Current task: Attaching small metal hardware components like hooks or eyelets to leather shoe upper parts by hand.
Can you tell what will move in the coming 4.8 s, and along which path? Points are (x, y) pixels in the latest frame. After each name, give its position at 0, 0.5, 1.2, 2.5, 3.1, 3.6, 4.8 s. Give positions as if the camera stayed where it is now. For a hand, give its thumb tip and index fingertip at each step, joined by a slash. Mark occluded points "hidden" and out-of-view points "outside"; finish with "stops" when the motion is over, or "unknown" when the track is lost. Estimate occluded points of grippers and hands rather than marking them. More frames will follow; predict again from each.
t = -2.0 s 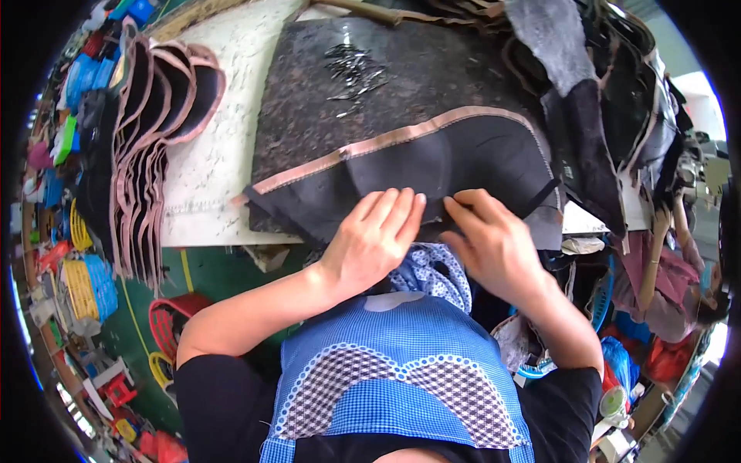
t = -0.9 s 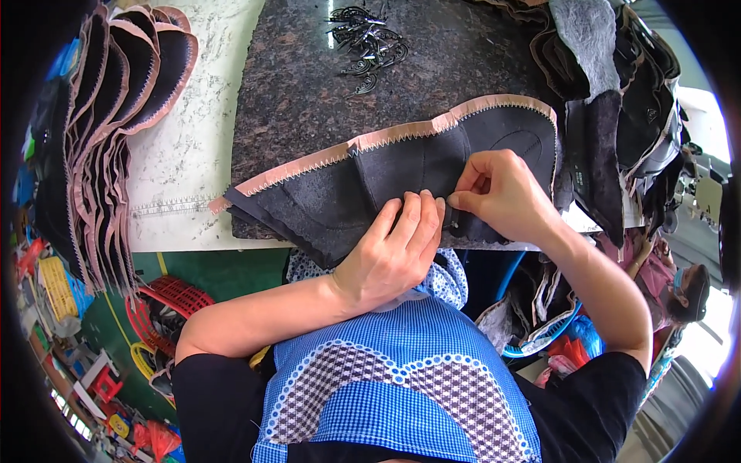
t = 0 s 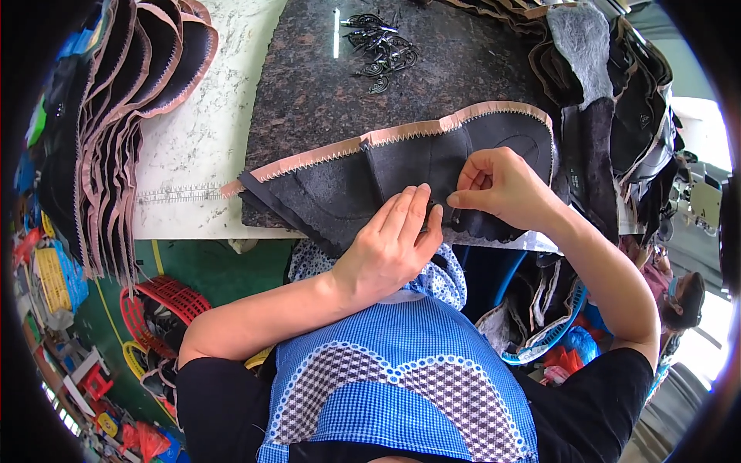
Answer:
black leather shoe upper with pink trim: (411, 174) (409, 169) (402, 177) (505, 158) (87, 116) (72, 125) (72, 125)
black shoe upper with grey fleece lining: (595, 102) (595, 102) (595, 102) (595, 102) (640, 122) (646, 113) (646, 113)
stack of black leather shoe uppers: hidden hidden hidden outside outside outside (555, 67)
black leather shoe upper with pink trim: hidden hidden hidden hidden (537, 16) (531, 13) (546, 63)
left hand: (415, 235)/(433, 207) (407, 242)/(426, 213) (414, 243)/(430, 215) (402, 121)/(402, 114) (67, 114)/(64, 96) (515, 71)/(486, 56) (471, 137)/(467, 106)
right hand: (455, 203)/(467, 195) (452, 214)/(450, 196) (439, 196)/(454, 190) (556, 94)/(570, 84) (663, 126)/(657, 127) (577, 18)/(593, 13) (585, 90)/(604, 79)

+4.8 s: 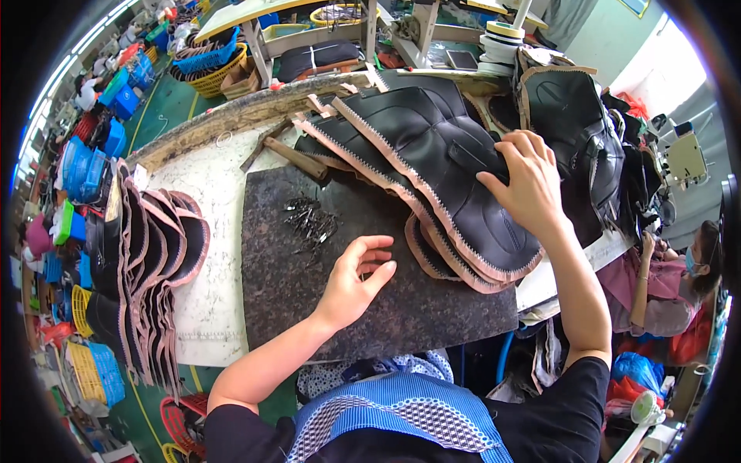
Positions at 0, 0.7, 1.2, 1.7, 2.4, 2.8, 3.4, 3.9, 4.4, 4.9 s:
black leather shoe upper with pink trim: (454, 162) (453, 157) (318, 314) (293, 348) (309, 340) (284, 353) (273, 336) stops
small metal hardware piece: hidden hidden (313, 246) (296, 284) (248, 290) (167, 356) (295, 327) (286, 348) (312, 350) (337, 362)
left hand: (393, 270)/(388, 243) (380, 388)/(385, 373) (378, 367)/(382, 340) (292, 301)/(287, 272) (239, 296)/(232, 291) (160, 359)/(155, 347) (293, 325)/(281, 328) (279, 352)/(271, 358) (309, 364)/(302, 334) (327, 374)/(325, 354)
right hand: (486, 174)/(502, 149) (484, 162)/(491, 143) (321, 247)/(313, 241) (292, 277)/(294, 277) (330, 350)/(289, 307) (332, 320)/(306, 308) (302, 336)/(278, 306) (284, 351)/(282, 343) (319, 340)/(315, 336) (349, 347)/(337, 346)

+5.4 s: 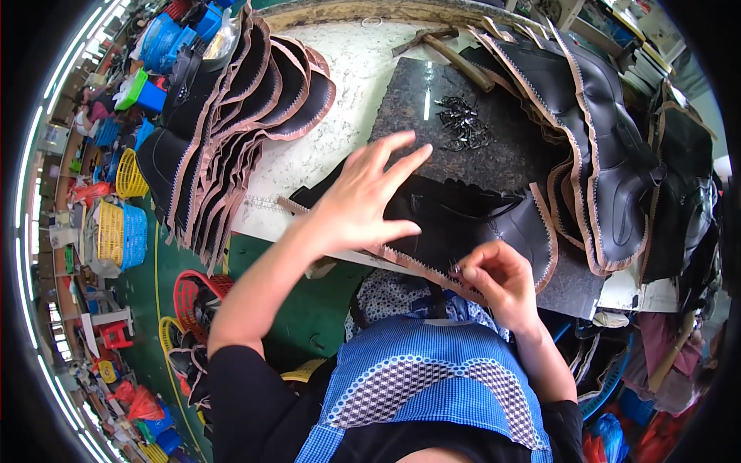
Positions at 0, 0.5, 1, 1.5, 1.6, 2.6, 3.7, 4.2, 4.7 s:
black leather shoe upper with pink trim: (434, 226) (451, 268) (464, 273) (483, 269) (487, 268) (501, 277) stops
small metal hardware piece: (457, 270) (454, 280) (451, 288) (457, 286) (460, 285) (463, 295) (457, 302) stops
left hand: (412, 229)/(427, 154) (438, 286)/(433, 260) (441, 299)/(434, 269) (457, 291)/(451, 272) (456, 291)/(451, 275) (451, 311)/(447, 293) (448, 311)/(442, 306) (452, 305)/(440, 302) (446, 304)/(445, 288)
right hand: (467, 272)/(468, 265) (464, 282)/(464, 274) (465, 290)/(461, 286) (463, 287)/(466, 280) (465, 290)/(472, 280) (470, 298)/(481, 294) (467, 296)/(461, 298) (470, 285)/(460, 289) (465, 293)/(461, 292)

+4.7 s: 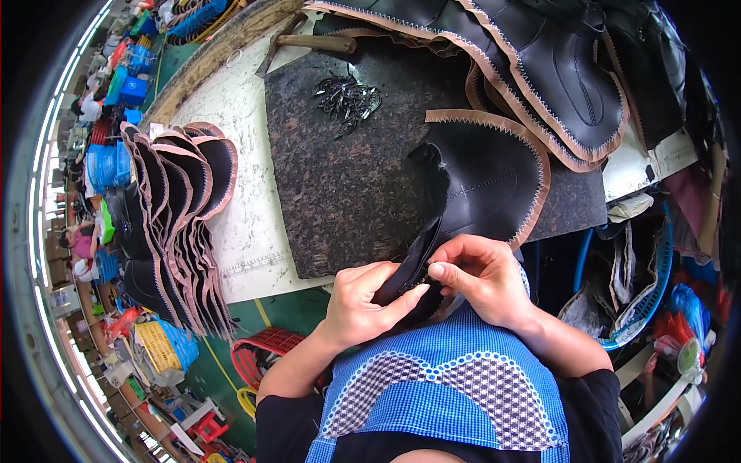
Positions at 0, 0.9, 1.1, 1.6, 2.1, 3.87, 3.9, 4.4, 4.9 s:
black leather shoe upper with pink trim: (426, 255) (427, 265) (437, 272) (436, 275) (437, 273) (433, 285) (434, 290) (393, 193) (392, 219)
left hand: (420, 288)/(411, 272) (419, 313)/(408, 289) (418, 318)/(414, 295) (419, 306)/(413, 298) (421, 305)/(424, 289) (414, 319)/(422, 305) (412, 316)/(420, 302) (390, 234)/(393, 218) (410, 262)/(412, 233)
right hand: (433, 270)/(431, 268) (449, 297)/(442, 282) (448, 300)/(446, 279) (457, 310)/(448, 296) (454, 308)/(447, 290) (455, 293)/(441, 284) (458, 294)/(447, 280) (455, 232)/(439, 207) (433, 222)/(432, 209)

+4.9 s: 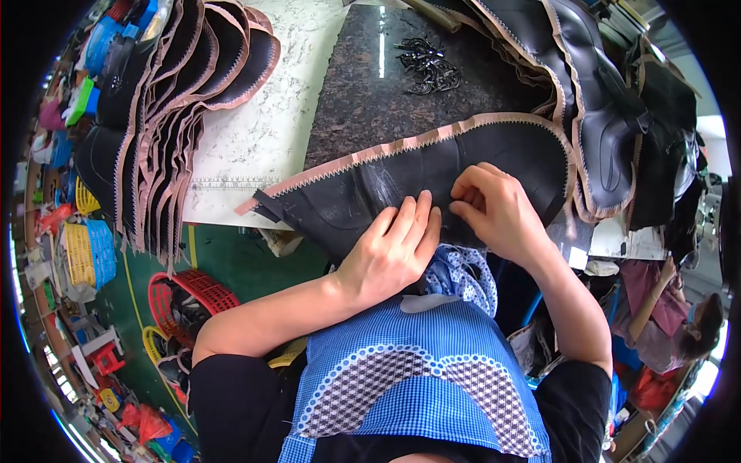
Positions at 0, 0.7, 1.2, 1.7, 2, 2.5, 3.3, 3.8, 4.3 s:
black leather shoe upper with pink trim: (417, 191) (422, 187) (415, 186) (413, 189) (414, 190) (411, 189) (405, 191) (404, 176) (465, 114)
left hand: (417, 240)/(432, 212) (412, 241)/(434, 219) (412, 240)/(435, 219) (412, 241)/(436, 217) (410, 242)/(432, 225) (407, 245)/(427, 231) (407, 247)/(428, 231) (435, 236)/(432, 197) (381, 84)/(410, 63)
right hand: (457, 210)/(461, 197) (457, 212)/(464, 205) (455, 211)/(464, 206) (455, 208)/(472, 205) (449, 208)/(473, 203) (451, 206)/(459, 190) (430, 206)/(449, 196) (445, 206)/(455, 190) (646, 125)/(637, 116)

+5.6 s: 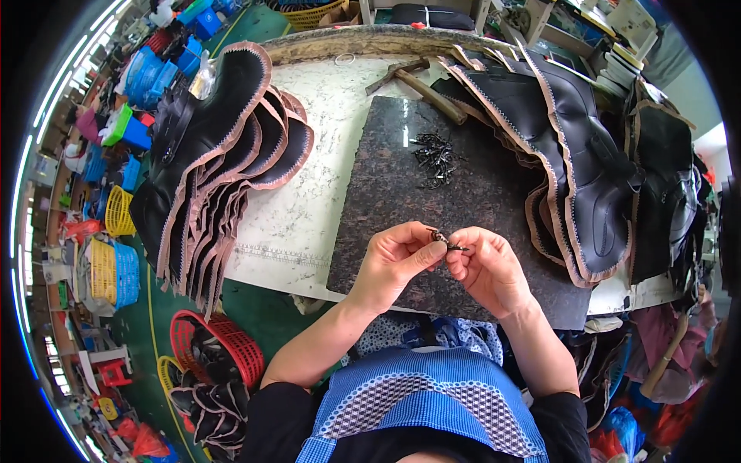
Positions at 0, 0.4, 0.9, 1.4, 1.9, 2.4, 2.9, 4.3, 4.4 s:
black leather shoe upper with pink trim: (591, 156) (591, 156) (591, 156) (591, 156) (594, 165) (590, 172) (512, 265) (496, 302) (495, 303)
small metal hardware piece: (446, 242) (445, 262) (441, 295) (456, 279) (565, 224) (559, 253) (557, 283) (493, 322) (493, 322)
left hand: (437, 250)/(440, 242) (435, 263)/(439, 259) (434, 295)/(440, 292) (447, 282)/(443, 284) (581, 120)/(631, 120) (570, 155)/(603, 143) (525, 273)/(532, 250) (483, 332)/(483, 316) (481, 331)/(483, 314)
right hand: (475, 240)/(455, 236) (468, 263)/(452, 263) (449, 306)/(446, 282) (461, 302)/(468, 258) (569, 230)/(566, 227) (561, 262)/(561, 261) (559, 292)/(558, 283) (497, 325)/(509, 316) (497, 324)/(507, 314)

